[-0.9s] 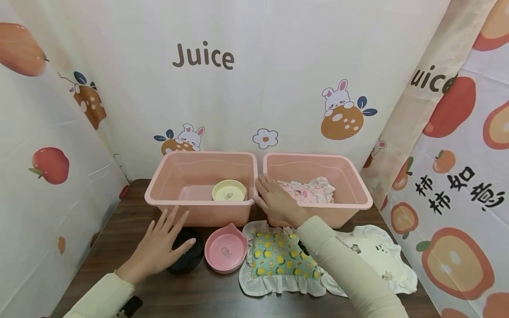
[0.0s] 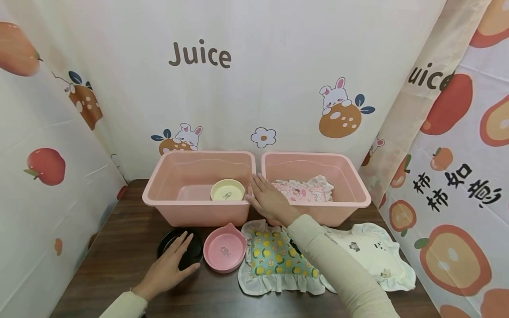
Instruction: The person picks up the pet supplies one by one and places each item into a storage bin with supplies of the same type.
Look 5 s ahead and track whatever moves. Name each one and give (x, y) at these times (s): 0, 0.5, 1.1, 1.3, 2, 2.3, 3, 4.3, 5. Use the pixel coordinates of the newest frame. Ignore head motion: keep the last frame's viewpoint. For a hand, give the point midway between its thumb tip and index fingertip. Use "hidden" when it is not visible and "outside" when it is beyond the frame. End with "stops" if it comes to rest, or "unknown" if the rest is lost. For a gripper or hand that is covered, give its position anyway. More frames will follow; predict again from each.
black pet bowl: (180, 249) (180, 249) (181, 249) (181, 249) (180, 249) (179, 251) (165, 245) (177, 166) (191, 168)
left hand: (194, 250) (196, 258) (195, 263) (195, 264) (193, 265) (190, 269) (177, 266) (186, 183) (196, 176)

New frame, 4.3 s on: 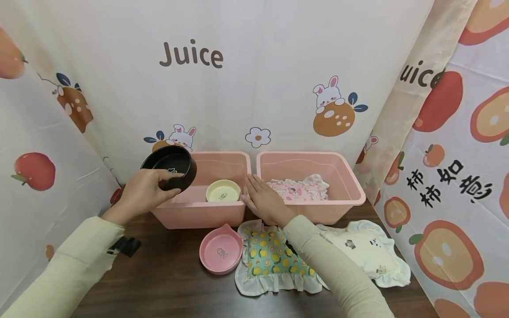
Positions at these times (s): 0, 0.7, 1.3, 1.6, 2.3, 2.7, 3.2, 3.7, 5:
black pet bowl: (169, 169) (184, 170) (189, 181) (189, 185) (188, 189) (188, 191) (189, 191) (190, 192) hidden
left hand: (180, 185) (190, 177) (196, 188) (189, 193) (184, 198) (185, 198) stops

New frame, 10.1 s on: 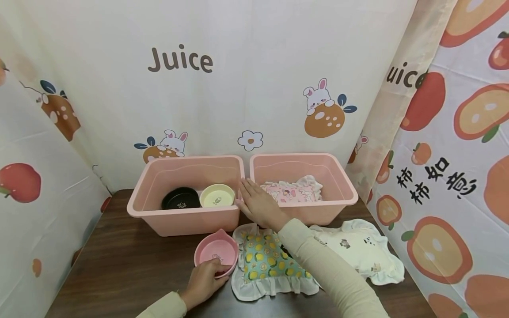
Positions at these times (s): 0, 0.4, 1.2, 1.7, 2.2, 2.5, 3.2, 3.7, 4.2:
pink cat-ear pet bowl: (216, 254) (214, 257) (211, 263) (206, 266) (200, 256) (198, 245) (187, 191) (190, 174) (197, 170)
left hand: (229, 277) (226, 280) (217, 280) (208, 278) (200, 270) (198, 259) (190, 206) (195, 188) (205, 181)

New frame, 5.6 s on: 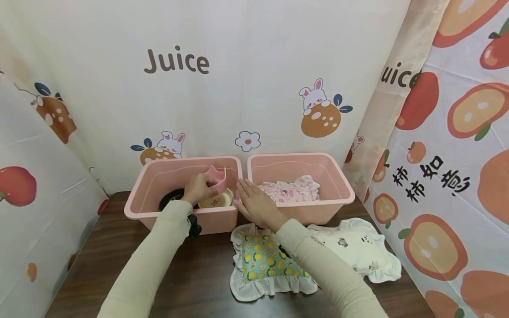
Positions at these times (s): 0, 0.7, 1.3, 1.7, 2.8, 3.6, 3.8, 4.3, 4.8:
pink cat-ear pet bowl: (210, 182) (212, 190) (213, 192) stops
left hand: (218, 190) (219, 197) (219, 199) (221, 201) (218, 205) stops

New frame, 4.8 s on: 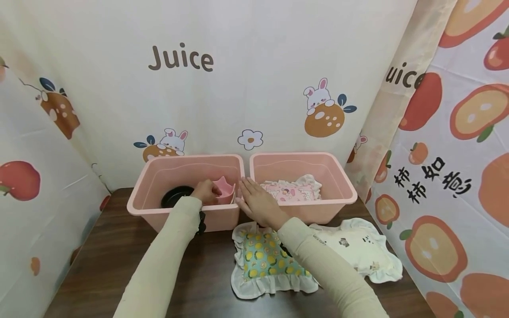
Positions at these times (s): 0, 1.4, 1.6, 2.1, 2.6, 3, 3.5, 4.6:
green lemon-print ruffled pillow: (274, 256) (274, 256) (274, 256) (274, 256) (274, 256) (274, 257) (273, 257) (269, 272)
right hand: (237, 191) (285, 232) (283, 244) (275, 255) (271, 259) (270, 260) (269, 259) (270, 272)

